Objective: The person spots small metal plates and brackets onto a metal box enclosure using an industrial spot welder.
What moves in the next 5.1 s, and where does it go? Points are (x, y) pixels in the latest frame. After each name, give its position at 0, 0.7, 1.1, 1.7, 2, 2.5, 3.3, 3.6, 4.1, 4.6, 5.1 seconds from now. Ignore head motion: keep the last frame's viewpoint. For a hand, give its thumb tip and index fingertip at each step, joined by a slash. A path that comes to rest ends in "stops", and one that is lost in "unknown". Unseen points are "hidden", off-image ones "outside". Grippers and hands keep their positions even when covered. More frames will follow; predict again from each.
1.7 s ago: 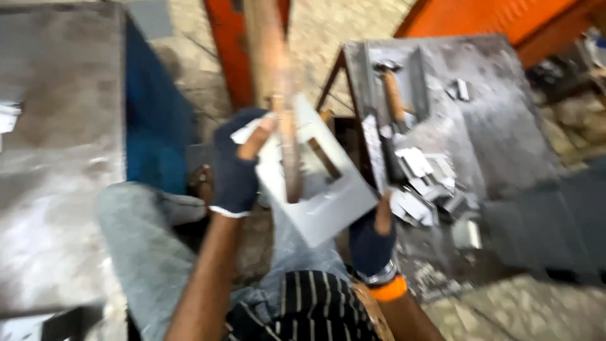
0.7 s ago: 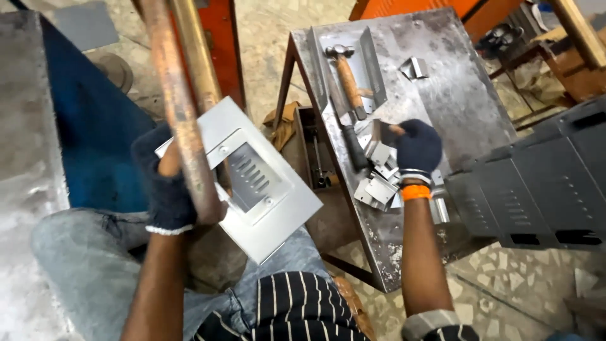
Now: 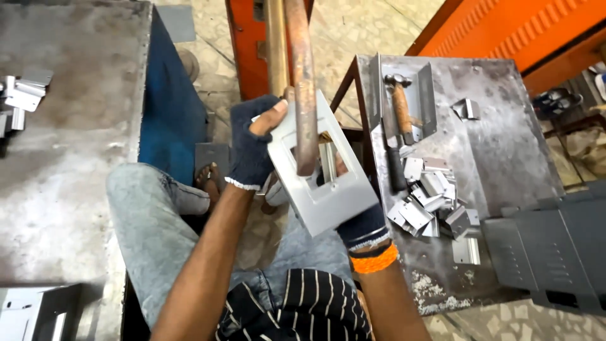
grey metal box enclosure with window: (317, 163) (326, 189) (331, 190) (328, 187) (327, 188) (330, 187) (331, 163) (297, 142) (295, 136) (301, 145) (312, 150)
small bent metal bracket: (327, 159) (319, 183) (319, 185) (318, 182) (315, 185) (318, 186) (329, 171) (289, 149) (296, 151) (302, 153) (309, 155)
left hand: (280, 107)/(281, 125) (300, 131)/(297, 138) (297, 130)/(296, 142) (299, 133)/(294, 142) (295, 129)/(295, 139) (297, 131)/(299, 138) (282, 131)/(279, 140) (232, 125)/(233, 132) (307, 186)/(295, 161) (308, 189)/(298, 169) (314, 191)/(295, 164)
right hand: (344, 164)/(349, 145) (317, 200)/(309, 193) (318, 196)/(309, 168) (316, 195)/(307, 171) (314, 186)/(305, 167) (312, 181)/(302, 167) (396, 172)/(361, 159) (342, 147)/(326, 132) (324, 147)/(317, 137) (328, 155)/(322, 149) (352, 145)/(335, 143)

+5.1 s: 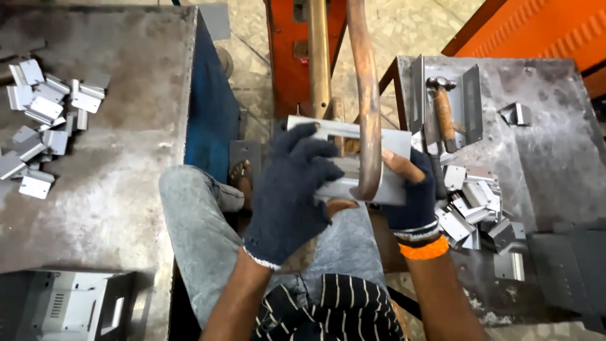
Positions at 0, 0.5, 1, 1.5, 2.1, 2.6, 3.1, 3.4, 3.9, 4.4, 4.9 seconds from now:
grey metal box enclosure with window: (348, 161) (349, 162) (341, 246) (31, 295) outside (17, 324) outside (23, 332) hidden hidden hidden
small bent metal bracket: (347, 167) (343, 167) (331, 252) outside hidden hidden hidden hidden hidden hidden hidden
left hand: (353, 205)/(335, 178) (355, 200)/(339, 174) (280, 216)/(290, 222) outside outside outside outside (215, 198)/(217, 198) (559, 253)/(551, 241) outside (495, 147)/(529, 165)
right hand: (392, 158)/(372, 154) (395, 153)/(378, 162) (384, 235)/(377, 231) (61, 338)/(69, 304) (43, 330)/(18, 303) (66, 262)/(60, 245) (83, 243)/(77, 218) (254, 199)/(259, 186) outside outside outside

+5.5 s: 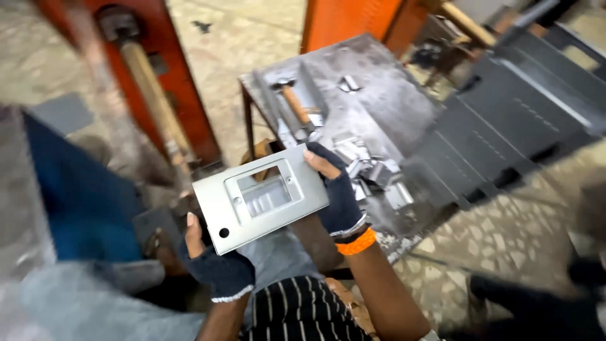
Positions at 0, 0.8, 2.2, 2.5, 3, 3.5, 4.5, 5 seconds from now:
grey metal box enclosure with window: (263, 196) (187, 190) (201, 177) (195, 172) (200, 179) (203, 190) (212, 194) (219, 197)
small bent metal bracket: hidden hidden (302, 137) (271, 149) (199, 175) (198, 186) (208, 192) (214, 201)
left hand: (187, 221)/(205, 218) (99, 162)/(138, 170) (135, 151)/(147, 162) (138, 147)/(151, 153) (141, 145)/(152, 152) (167, 157)/(173, 164) (169, 165)/(178, 168) (174, 162)/(177, 181)
right hand: (313, 162)/(305, 149) (248, 178)/(229, 182) (312, 121)/(307, 128) (229, 166)/(229, 152) (200, 184)/(195, 170) (202, 185)/(193, 174) (209, 201)/(201, 199) (213, 213)/(204, 198)

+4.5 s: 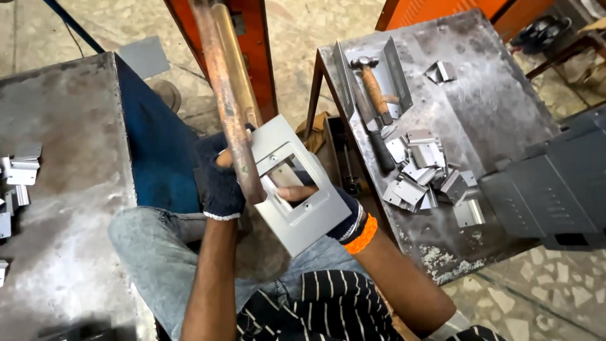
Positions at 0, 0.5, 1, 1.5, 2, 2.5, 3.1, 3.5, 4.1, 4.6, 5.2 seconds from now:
grey metal box enclosure with window: (287, 185) (293, 191) (294, 191) (300, 193) (302, 192) (309, 203) (298, 169) (280, 165) (241, 161) (248, 162) (263, 173)
small bent metal bracket: (282, 180) (285, 190) (283, 189) (285, 191) (288, 190) (295, 200) (288, 174) (279, 174) hidden hidden hidden
left hand: (247, 141)/(254, 145) (253, 140)/(252, 160) (247, 150)/(253, 160) (258, 165)/(261, 161) (257, 158)/(259, 162) (262, 171)/(262, 174) (221, 151)/(231, 170) (210, 180)/(221, 170) (259, 212)/(232, 172) (251, 209)/(246, 189) (266, 211)/(246, 187)
right hand: (283, 192)/(273, 184) (283, 203)/(275, 182) (279, 204)/(275, 194) (286, 204)/(282, 193) (289, 203)/(285, 193) (297, 189)/(291, 190) (337, 155)/(317, 161) (316, 150)/(302, 142) (284, 147)/(271, 149) (273, 169)/(270, 148) (298, 147)/(286, 156)

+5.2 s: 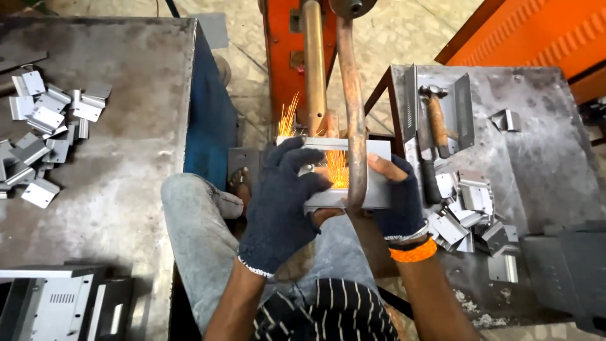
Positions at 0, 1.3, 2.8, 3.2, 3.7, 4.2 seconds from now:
grey metal box enclosure with window: (333, 172) (299, 232) (44, 296) stops
left hand: (339, 213)/(329, 184) (159, 264)/(189, 271) outside (169, 209)/(169, 208) (476, 254)/(471, 238) outside
right hand: (378, 157)/(360, 162) (295, 327)/(297, 307) (73, 272)/(51, 257) (215, 194)/(218, 185) (528, 228)/(534, 223) outside

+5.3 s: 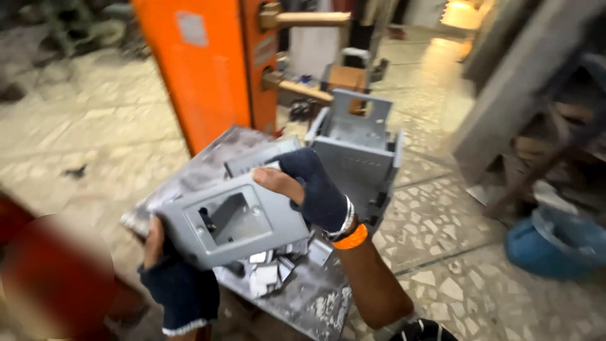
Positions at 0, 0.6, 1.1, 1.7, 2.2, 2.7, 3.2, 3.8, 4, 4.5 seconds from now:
grey metal box enclosure with window: (235, 213) outside outside outside outside outside outside outside stops
small bent metal bracket: hidden hidden hidden hidden hidden (181, 265) outside outside outside outside
left hand: (153, 228)/(177, 209) outside outside outside outside outside outside outside outside outside
right hand: (259, 174)/(276, 193) (111, 335)/outside (108, 324)/(92, 336) (171, 308)/(171, 314) (248, 226)/(249, 215) (187, 252)/(190, 258) (122, 340)/(120, 339) outside outside outside

